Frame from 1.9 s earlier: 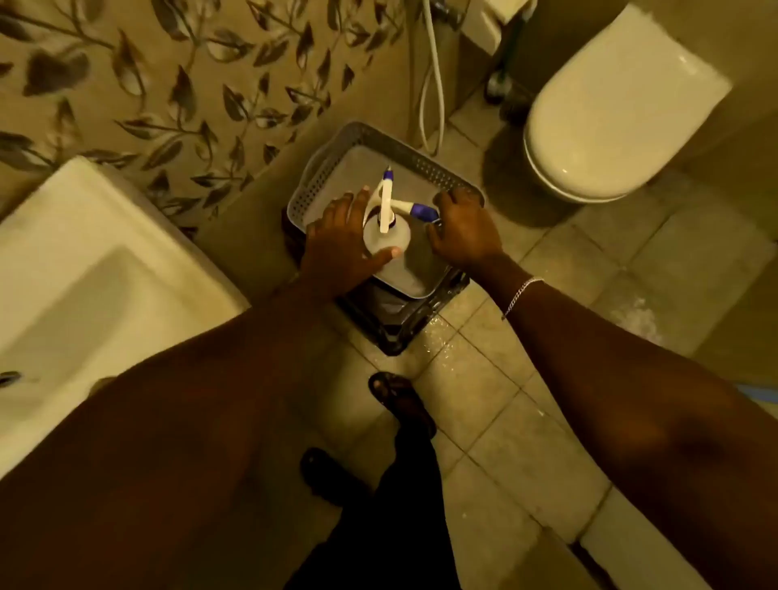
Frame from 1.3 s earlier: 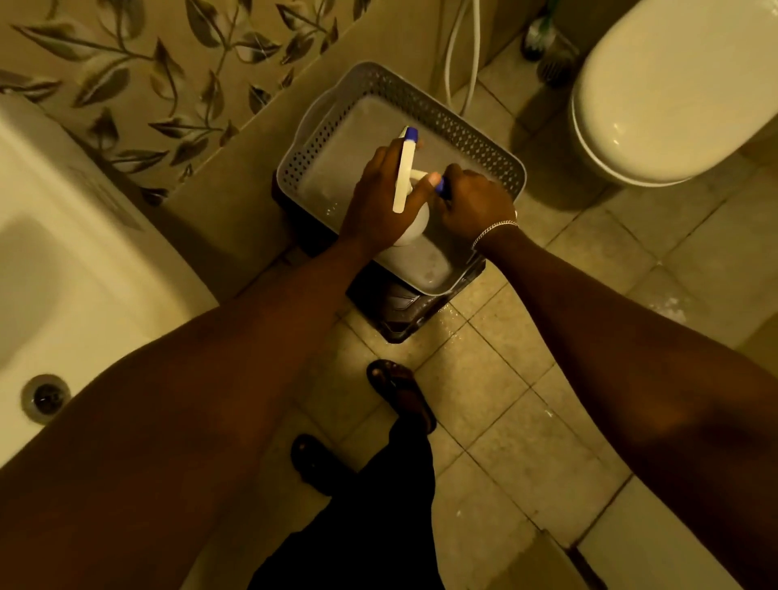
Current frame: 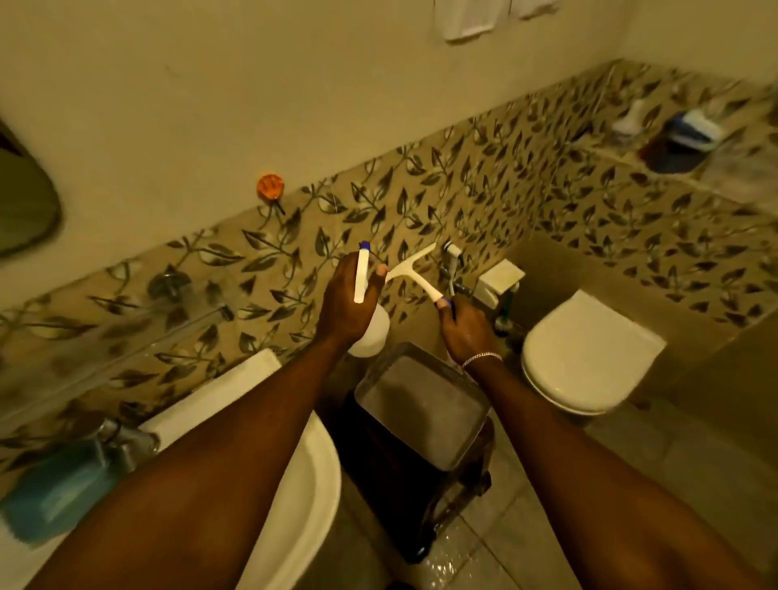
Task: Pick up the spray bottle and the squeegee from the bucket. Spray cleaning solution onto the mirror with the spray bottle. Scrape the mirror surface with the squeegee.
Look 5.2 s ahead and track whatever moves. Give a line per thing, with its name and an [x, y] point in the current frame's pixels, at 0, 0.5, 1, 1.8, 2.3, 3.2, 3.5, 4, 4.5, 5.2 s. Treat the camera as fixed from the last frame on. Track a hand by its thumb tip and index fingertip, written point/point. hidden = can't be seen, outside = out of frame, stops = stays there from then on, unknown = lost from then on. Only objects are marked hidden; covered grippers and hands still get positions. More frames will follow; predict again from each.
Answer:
white spray bottle: [368, 314] [207, 241] outside outside outside outside outside outside outside outside
white and blue squeegee: [422, 281] [333, 155] outside hidden hidden hidden hidden hidden outside outside
left hand: [382, 268]/[374, 272] [205, 132]/[208, 148] outside unknown
right hand: [442, 299]/[443, 310] [360, 203]/[360, 214] [49, 69]/[71, 105] unknown

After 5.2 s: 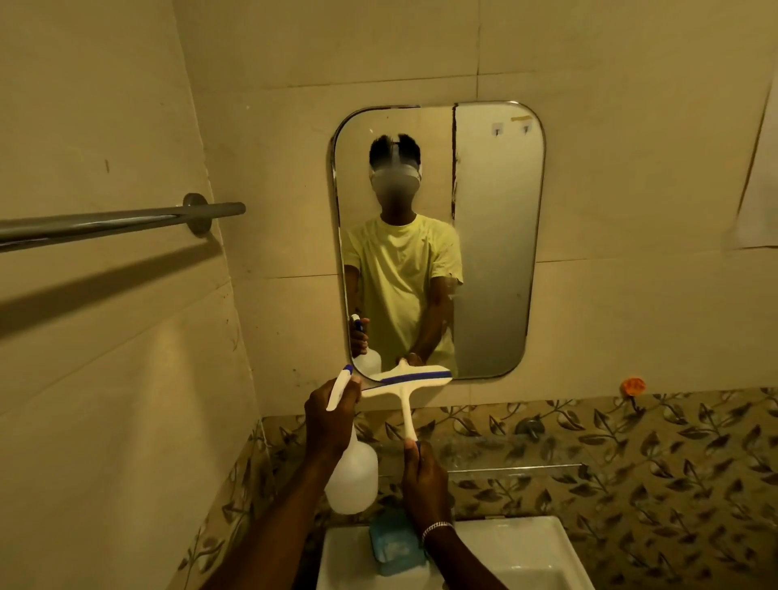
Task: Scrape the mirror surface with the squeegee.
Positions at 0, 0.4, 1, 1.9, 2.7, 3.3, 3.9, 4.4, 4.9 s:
white spray bottle: [351, 460] [380, 423] [473, 344] [449, 479] [426, 470] [416, 459] [408, 466] [412, 451] [413, 452]
white and blue squeegee: [407, 414] [417, 423] [441, 421] [526, 442] [491, 124] [479, 342] [524, 244] [540, 127] [513, 360]
left hand: [353, 381]/[357, 387] [385, 344]/[388, 350] [488, 252]/[484, 267] [466, 387]/[471, 409] [437, 380]/[445, 397] [425, 370]/[434, 382] [413, 378]/[423, 389] [419, 367]/[427, 376] [417, 369]/[428, 376]
right hand: [407, 443]/[401, 449] [419, 453]/[409, 461] [442, 446]/[431, 460] [521, 471]/[504, 481] [498, 140]/[482, 163] [482, 372]/[473, 384] [529, 270]/[510, 291] [545, 144]/[528, 172] [522, 389]/[507, 404]

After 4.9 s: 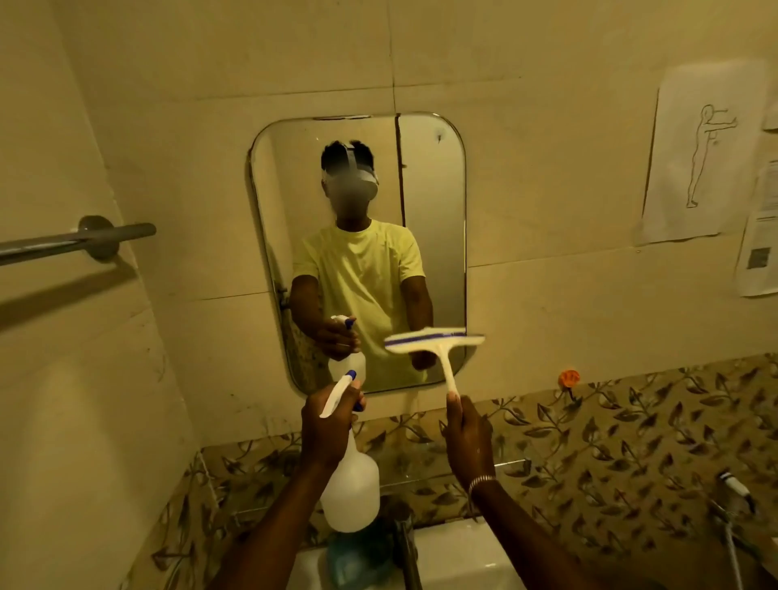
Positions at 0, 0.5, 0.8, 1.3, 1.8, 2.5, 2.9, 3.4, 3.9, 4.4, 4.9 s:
white spray bottle: [350, 472] [319, 389] [331, 486] [339, 478] [332, 482] [332, 473] [318, 487] [307, 479] [302, 471] [306, 474] [300, 483]
white and blue squeegee: [446, 367] [457, 401] [463, 384] [465, 311] [438, 121] [442, 329] [442, 408] [389, 152] [375, 140] [388, 331] [387, 373]
left hand: [352, 385]/[363, 391] [313, 301]/[317, 316] [331, 387]/[335, 407] [334, 393]/[341, 397] [329, 390]/[336, 397] [324, 386]/[331, 387] [312, 397]/[320, 401] [300, 390]/[308, 392] [300, 383]/[306, 385] [299, 391]/[309, 396] [294, 396]/[305, 401]
right hand: [455, 395]/[444, 412] [463, 426]/[446, 443] [470, 413]/[454, 437] [471, 340]/[455, 365] [443, 138]/[427, 170] [447, 356]/[438, 376] [450, 437]/[439, 455] [395, 176]/[382, 201] [379, 162]/[370, 184] [392, 364]/[381, 380] [391, 405]/[379, 422]

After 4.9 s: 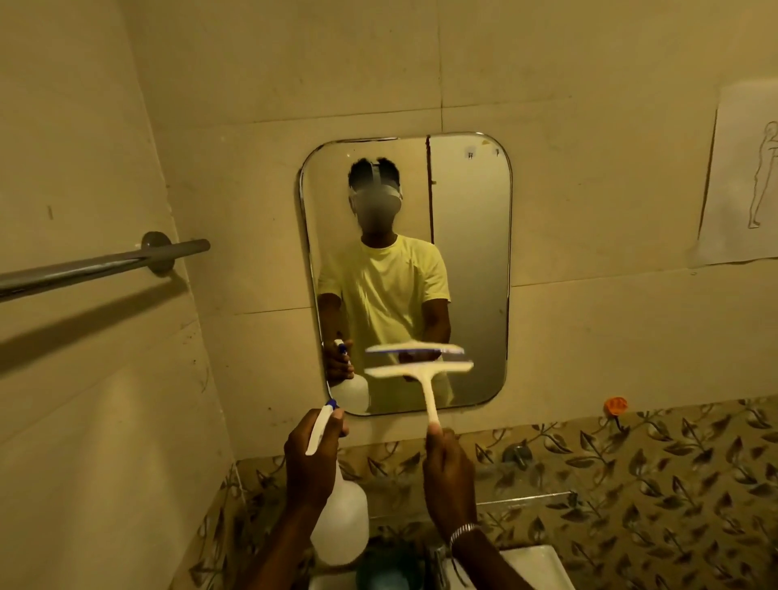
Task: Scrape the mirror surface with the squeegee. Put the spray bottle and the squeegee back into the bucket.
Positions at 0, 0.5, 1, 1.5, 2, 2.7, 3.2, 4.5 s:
white spray bottle: [340, 505] [330, 501] [325, 496] [311, 520] [331, 514] [418, 525] [562, 521] outside
white and blue squeegee: [429, 394] [379, 168] [364, 225] [381, 457] [406, 438] [485, 443] [650, 510] outside
left hand: [335, 414]/[345, 420] [323, 411]/[332, 416] [318, 406]/[328, 413] [308, 431]/[313, 433] [327, 424]/[334, 427] [419, 434]/[421, 433] [589, 491]/[591, 483] outside
right hand: [434, 428]/[420, 445] [386, 186]/[377, 208] [366, 255]/[364, 265] [384, 479]/[372, 491] [413, 472]/[403, 487] [498, 480]/[484, 492] [663, 553]/[648, 578] outside

